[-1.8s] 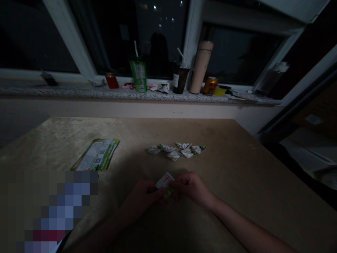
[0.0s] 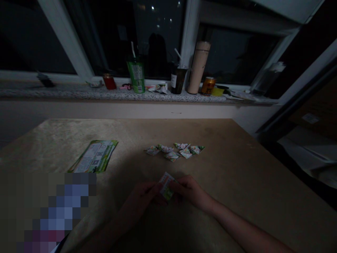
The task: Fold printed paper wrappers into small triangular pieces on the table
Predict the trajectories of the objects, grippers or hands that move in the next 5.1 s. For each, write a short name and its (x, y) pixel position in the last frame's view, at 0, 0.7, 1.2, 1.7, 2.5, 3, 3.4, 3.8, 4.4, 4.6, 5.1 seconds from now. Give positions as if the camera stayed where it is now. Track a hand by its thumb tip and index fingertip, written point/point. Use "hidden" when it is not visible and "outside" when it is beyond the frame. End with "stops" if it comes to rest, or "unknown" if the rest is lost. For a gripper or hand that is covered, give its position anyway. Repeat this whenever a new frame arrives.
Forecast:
left hand: (163, 183)/(167, 196) (160, 190)/(164, 179) (159, 191)/(166, 190) (161, 186)/(165, 184) (162, 180)/(162, 181) (168, 206)/(167, 184) (173, 221)/(172, 187) (175, 221)/(172, 188) (174, 223)/(172, 185) (172, 218)/(172, 183) (171, 217)/(170, 183)
right hand: (171, 183)/(175, 199) (172, 183)/(177, 187) (175, 184)/(175, 186) (171, 192)/(171, 189) (170, 177)/(171, 179) stops

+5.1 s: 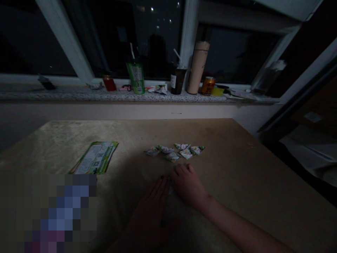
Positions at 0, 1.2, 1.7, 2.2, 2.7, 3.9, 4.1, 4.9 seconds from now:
small green and white folded paper wrapper: (171, 184) (171, 182) (172, 183) (172, 182) (169, 184) (171, 182) (170, 183) (168, 191)
left hand: (172, 219)/(171, 184) (178, 218)/(176, 183) (174, 214)/(174, 184) (177, 228)/(174, 182) (171, 218)/(166, 182) (163, 194)/(169, 184) (163, 194)/(169, 185) (165, 187)/(167, 195)
right hand: (173, 178)/(173, 179) (177, 185)/(180, 181) (177, 186)/(179, 181) (174, 183)/(178, 181) (175, 184)/(177, 181) (177, 182)/(170, 171) (175, 184)/(169, 175) (170, 192)/(172, 196)

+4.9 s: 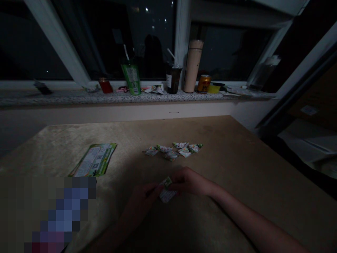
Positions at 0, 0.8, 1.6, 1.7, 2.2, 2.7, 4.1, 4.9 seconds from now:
small green and white folded paper wrapper: (167, 190) (178, 176) (172, 181) (171, 181) (172, 183) (175, 179) (169, 189) (169, 186)
left hand: (164, 186)/(166, 194) (160, 184)/(161, 173) (164, 190)/(171, 183) (165, 192)/(170, 185) (164, 197)/(170, 181) (168, 202)/(176, 181) (163, 195)/(168, 192) (162, 193)/(165, 186)
right hand: (169, 191)/(171, 194) (182, 182)/(192, 181) (172, 190)/(178, 193) (170, 191)/(178, 192) (169, 183)/(175, 187) (175, 166)/(176, 166) (174, 201)/(169, 189) (174, 193)/(175, 190)

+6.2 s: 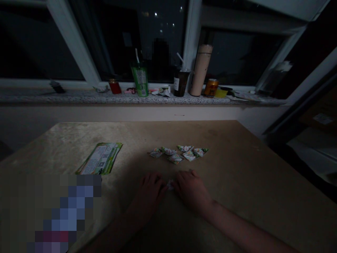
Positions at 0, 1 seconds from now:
left hand: (165, 185)/(165, 187) (179, 228)/(176, 196)

